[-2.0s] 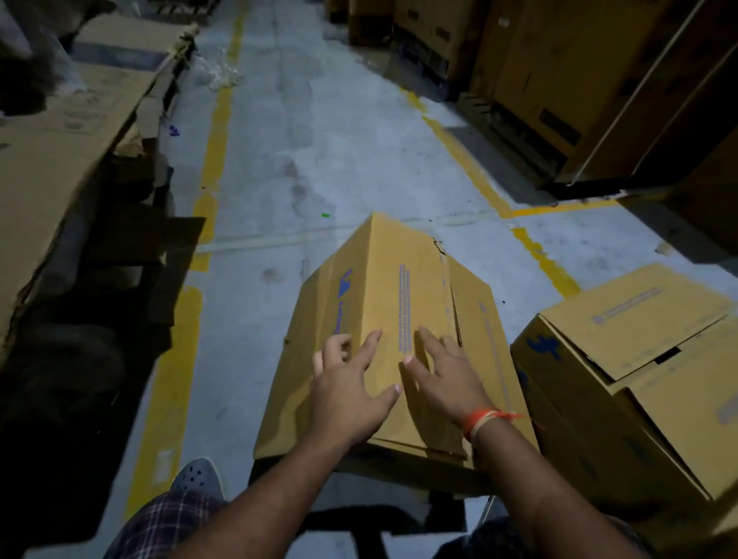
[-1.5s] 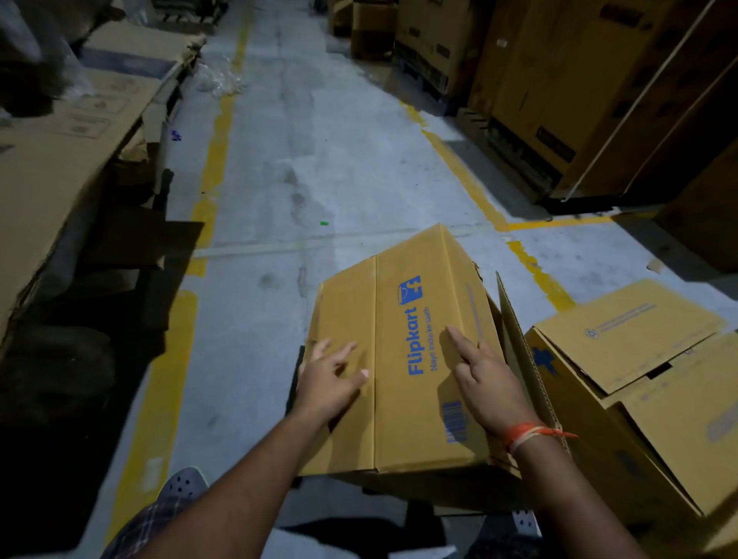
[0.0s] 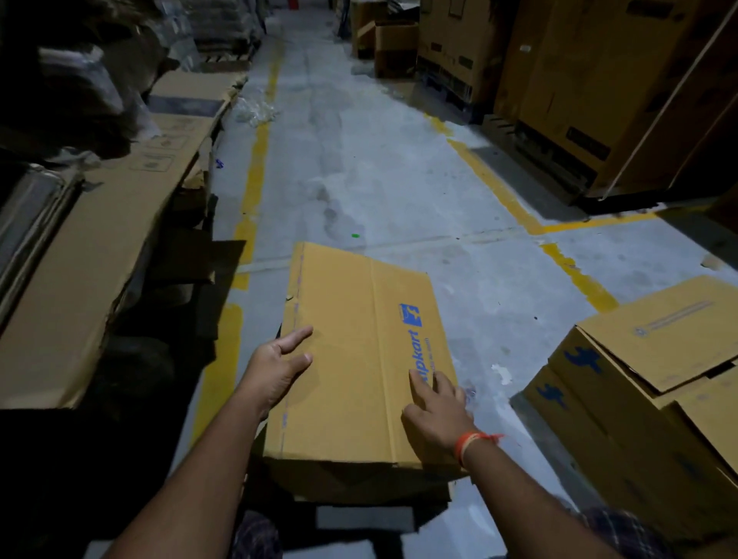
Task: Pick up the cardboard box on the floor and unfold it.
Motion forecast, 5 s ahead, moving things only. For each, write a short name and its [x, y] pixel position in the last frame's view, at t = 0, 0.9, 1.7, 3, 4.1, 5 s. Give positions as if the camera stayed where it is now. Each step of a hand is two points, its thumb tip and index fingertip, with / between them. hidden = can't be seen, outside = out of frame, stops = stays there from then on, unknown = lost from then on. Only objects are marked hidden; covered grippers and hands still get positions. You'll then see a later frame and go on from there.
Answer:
brown Flipkart cardboard box: [360, 369] [428, 392] [427, 394] [421, 417] [418, 424] [407, 427]
left hand: [312, 356]/[314, 326] [404, 386]/[398, 379] [401, 391]/[392, 385] [406, 503]/[388, 504] [387, 467]/[371, 433] [364, 427]/[369, 447]
right hand: [407, 403]/[414, 367] [552, 396]/[514, 328] [542, 440]/[531, 377] [447, 519]/[441, 511] [452, 493]/[466, 461] [460, 452]/[454, 458]

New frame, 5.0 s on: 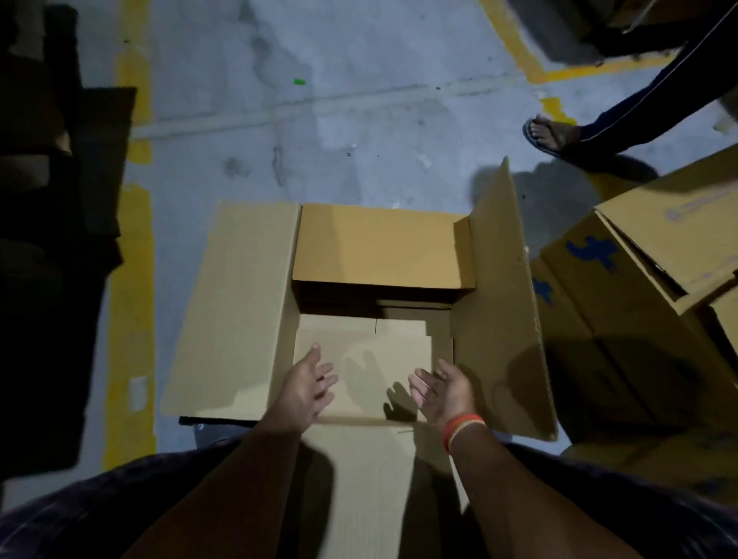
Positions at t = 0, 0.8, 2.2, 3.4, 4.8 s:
brown Flipkart cardboard box: [371, 340] [378, 293] [349, 318] [382, 291] [370, 274]
left hand: [318, 346]/[327, 362] [361, 227]/[348, 174] [253, 324]/[264, 282] [180, 271]/[181, 197] [207, 257]/[232, 200]
right hand: [434, 365]/[426, 368] [435, 232]/[440, 194] [441, 326]/[436, 293] [261, 468]/[306, 447] [329, 297]/[328, 240]

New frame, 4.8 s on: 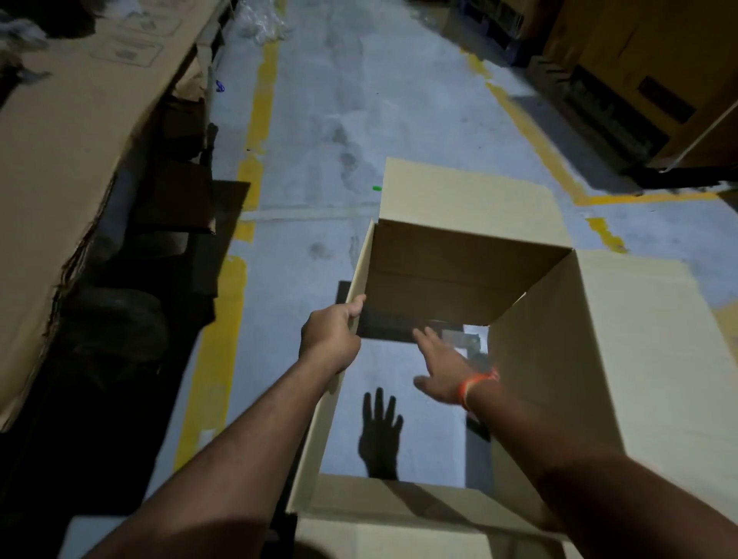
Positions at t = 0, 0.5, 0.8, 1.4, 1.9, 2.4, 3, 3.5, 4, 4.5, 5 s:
brown Flipkart cardboard box: [461, 363] [477, 389] [467, 426] [475, 414] [480, 399] [483, 385] [465, 426] [521, 421] [530, 414] [522, 412] [542, 421]
left hand: [334, 331]/[357, 288] [335, 380]/[349, 327] [333, 470]/[312, 405] [363, 460]/[332, 398] [366, 412]/[364, 380] [378, 406]/[362, 352] [416, 401]/[403, 330] [467, 379]/[482, 314] [483, 386]/[473, 318] [428, 358]/[373, 344] [435, 343]/[441, 308]
right hand: [416, 379]/[417, 327] [493, 468]/[482, 409] [514, 534]/[510, 487] [520, 522]/[516, 473] [650, 458]/[636, 422] [697, 460]/[698, 433] [627, 490]/[629, 500] [662, 492]/[647, 476] [684, 505]/[659, 482] [682, 510]/[660, 486] [697, 515]/[648, 441]

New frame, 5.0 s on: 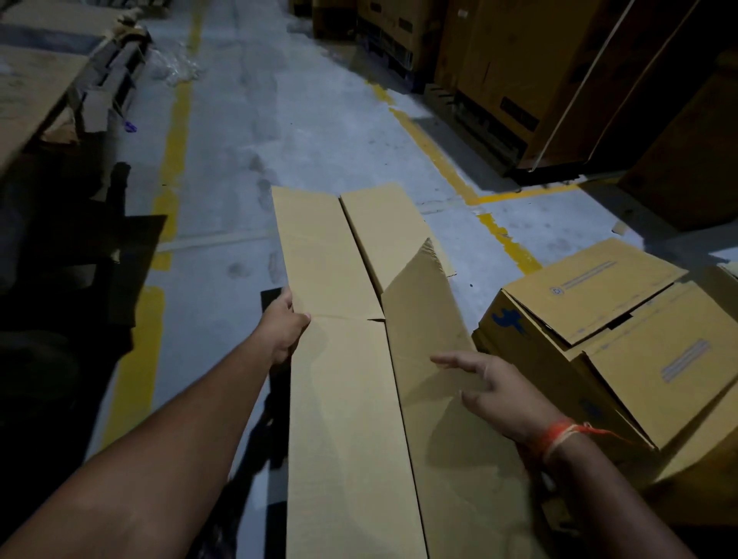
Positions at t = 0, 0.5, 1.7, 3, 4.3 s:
brown Flipkart cardboard box: [381, 363] [364, 332] [333, 404] [335, 400] [332, 352]
left hand: [307, 322]/[312, 294] [357, 281]/[298, 251] [276, 386]/[266, 340] [267, 392]/[274, 354] [266, 340]/[275, 310]
right hand: [466, 400]/[430, 355] [364, 446]/[333, 346] [391, 402]/[403, 385] [406, 398]/[422, 377] [397, 335]/[396, 306]

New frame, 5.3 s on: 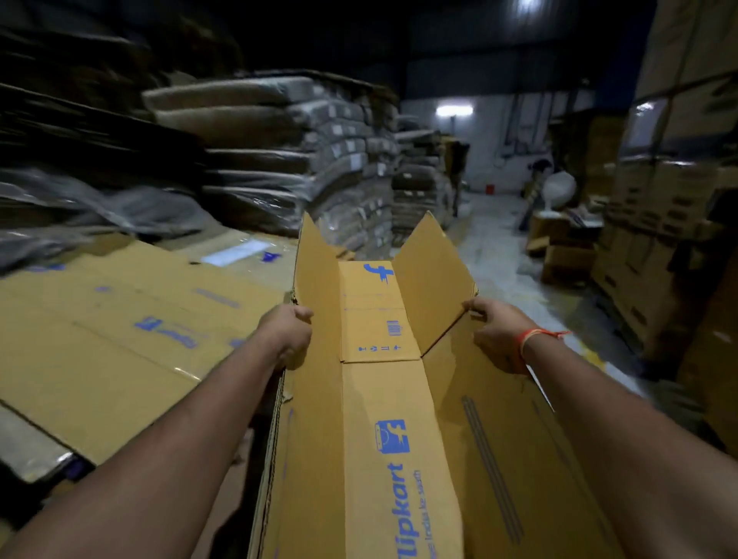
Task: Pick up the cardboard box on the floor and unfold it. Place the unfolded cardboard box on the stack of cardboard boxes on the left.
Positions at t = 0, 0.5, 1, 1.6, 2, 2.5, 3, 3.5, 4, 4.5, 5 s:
brown Flipkart cardboard box: [386, 392] [214, 318] [148, 320] [120, 308] [120, 319] [131, 302] [155, 301] [155, 301] hidden hidden hidden
left hand: [290, 343]/[308, 311] [94, 315]/[107, 280] [26, 364]/[20, 338] outside [35, 360]/outside [81, 298]/[65, 292] [226, 270]/[227, 263] [318, 334]/[325, 330] outside outside outside
right hand: [488, 343]/[464, 304] [290, 258]/[275, 228] [205, 271]/[182, 258] [163, 254]/[146, 243] [173, 286]/[173, 274] [162, 276]/[161, 265] [249, 276]/[244, 266] [337, 347]/[338, 337] outside outside outside

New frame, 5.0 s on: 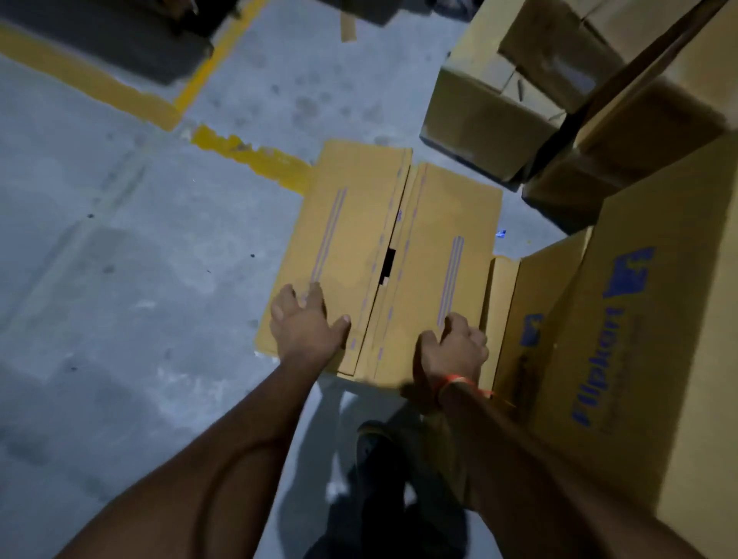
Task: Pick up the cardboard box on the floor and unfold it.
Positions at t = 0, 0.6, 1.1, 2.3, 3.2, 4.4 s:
brown Flipkart cardboard box: [386, 265] [342, 302] [166, 479] outside outside outside
left hand: [345, 316]/[312, 284] [299, 378]/[236, 334] outside outside outside outside
right hand: [430, 329]/[452, 315] [377, 369]/[425, 328] [212, 555]/[244, 474] outside outside outside

